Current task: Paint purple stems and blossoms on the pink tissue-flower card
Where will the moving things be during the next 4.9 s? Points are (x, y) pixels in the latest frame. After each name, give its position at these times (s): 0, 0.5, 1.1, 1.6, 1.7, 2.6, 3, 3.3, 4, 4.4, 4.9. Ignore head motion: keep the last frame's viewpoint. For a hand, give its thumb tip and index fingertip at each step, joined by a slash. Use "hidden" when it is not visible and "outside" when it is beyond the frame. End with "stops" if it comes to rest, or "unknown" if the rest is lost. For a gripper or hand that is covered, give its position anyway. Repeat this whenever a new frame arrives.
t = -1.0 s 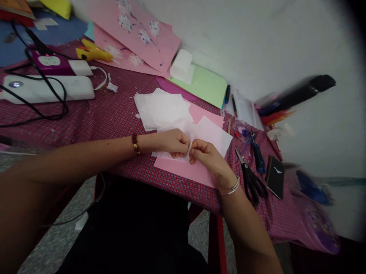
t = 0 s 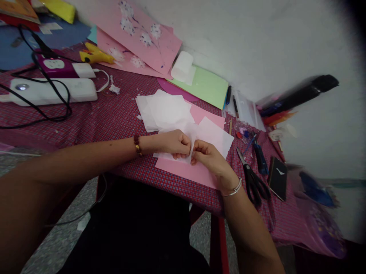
thin white tissue sheet: (184, 143) (178, 143) (191, 138) (192, 124) (190, 125) (185, 146) (186, 150) (185, 152) (182, 156) (186, 152) (183, 156)
left hand: (186, 153)/(186, 157) (186, 122)/(187, 125) (183, 131)/(191, 114) unknown
right hand: (193, 155)/(193, 154) (193, 150)/(194, 147) (212, 141)/(214, 140) (210, 138)/(211, 129) (195, 141)/(197, 129) (191, 137)/(192, 136) (193, 136)/(197, 139) (194, 138)/(194, 140) (192, 138)/(194, 141) (199, 138)/(197, 138) (197, 140)/(191, 134)

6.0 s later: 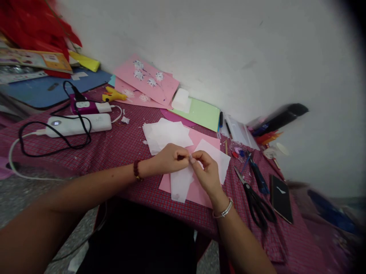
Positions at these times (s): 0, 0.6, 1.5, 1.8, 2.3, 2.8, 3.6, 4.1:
thin white tissue sheet: (181, 180) (191, 169) (193, 144) (192, 152) (188, 156) (189, 158) (187, 151) (192, 146)
left hand: (186, 160)/(181, 165) (187, 159)/(185, 165) (181, 142)/(173, 147) (184, 148)/(177, 154) (185, 146)/(177, 149) (184, 150)/(190, 142) (182, 131)/(177, 136) (173, 127)/(171, 129)
right hand: (191, 159)/(191, 160) (207, 151)/(208, 155) (212, 147)/(212, 152) (199, 159)/(198, 150) (195, 154)/(199, 142) (198, 156)/(197, 150) (199, 154)/(196, 149) (218, 144)/(217, 144)

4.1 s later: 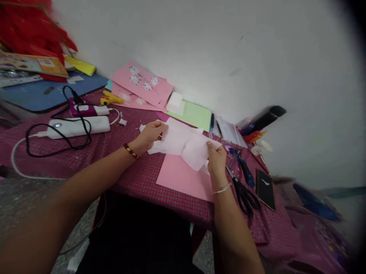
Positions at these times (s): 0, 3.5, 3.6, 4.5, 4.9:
thin white tissue sheet: (186, 145) (195, 121) stops
left hand: (168, 128)/(166, 130) (197, 144)/(202, 140) (197, 143)/(200, 141) (191, 148)/(208, 141) (196, 164)/(194, 163)
right hand: (208, 142)/(208, 142) (222, 140)/(219, 139) (224, 144)/(221, 143) (207, 144)/(198, 149) (205, 149)/(205, 157)

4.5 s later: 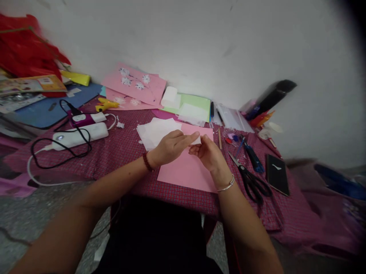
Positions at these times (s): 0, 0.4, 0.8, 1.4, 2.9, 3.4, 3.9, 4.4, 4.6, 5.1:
thin white tissue sheet: (193, 140) (196, 149) (194, 149) (193, 147) (184, 142) (182, 150) (183, 161) (184, 166) (181, 163) (183, 151)
left hand: (185, 141)/(198, 132) (193, 158)/(191, 156) (196, 153)/(192, 155) (196, 151)/(195, 142) (171, 125)/(169, 131) (187, 143)/(185, 147) (190, 147)/(187, 150) (192, 152)/(185, 158) (185, 147)/(186, 159) (182, 148)/(181, 143)
right hand: (202, 135)/(195, 141) (200, 141)/(202, 148) (197, 144)/(194, 150) (191, 144)/(193, 148) (197, 140)/(199, 139) (189, 145)/(182, 137) (191, 145)/(194, 145) (189, 147)/(190, 146) (188, 147)/(190, 148) (190, 145)/(191, 139)

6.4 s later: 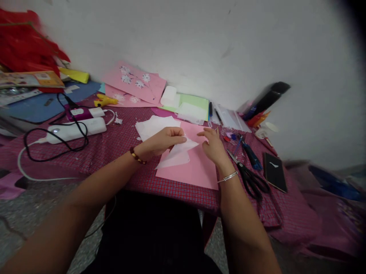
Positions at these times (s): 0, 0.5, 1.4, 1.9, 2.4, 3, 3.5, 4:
thin white tissue sheet: (177, 153) (170, 134) (178, 153) (175, 159) stops
left hand: (186, 141)/(181, 142) (172, 117)/(170, 123) (188, 146)/(185, 151) (185, 150)/(184, 154) (187, 149)/(185, 154) (184, 152)/(185, 156) (185, 153)/(189, 158) (187, 152)/(189, 158)
right hand: (203, 141)/(196, 136) (174, 165)/(169, 158) (188, 146)/(190, 147) (189, 147)/(188, 149) (189, 153)/(188, 151) (188, 151)/(188, 151) (187, 147)/(192, 150) (188, 148)/(193, 149)

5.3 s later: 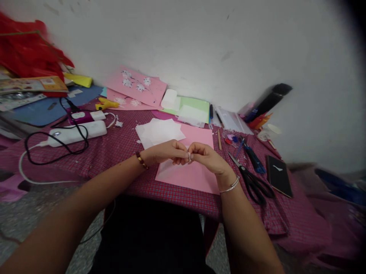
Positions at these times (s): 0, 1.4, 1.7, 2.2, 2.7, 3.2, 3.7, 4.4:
thin white tissue sheet: (175, 165) (179, 166) (179, 166) (179, 166) (179, 166) (179, 167) (184, 150) (175, 152)
left hand: (189, 158)/(186, 164) (186, 155)/(184, 157) (186, 158)/(184, 161) (187, 158)/(186, 161) (187, 158)/(184, 160) (188, 154)/(187, 157) (186, 144)/(188, 138) (184, 148)/(183, 149)
right hand: (188, 157)/(190, 156) (191, 159)/(190, 150) (190, 159)/(190, 151) (190, 159)/(190, 151) (190, 158)/(192, 153) (187, 154)/(192, 154) (191, 151)/(189, 138) (189, 155)/(189, 151)

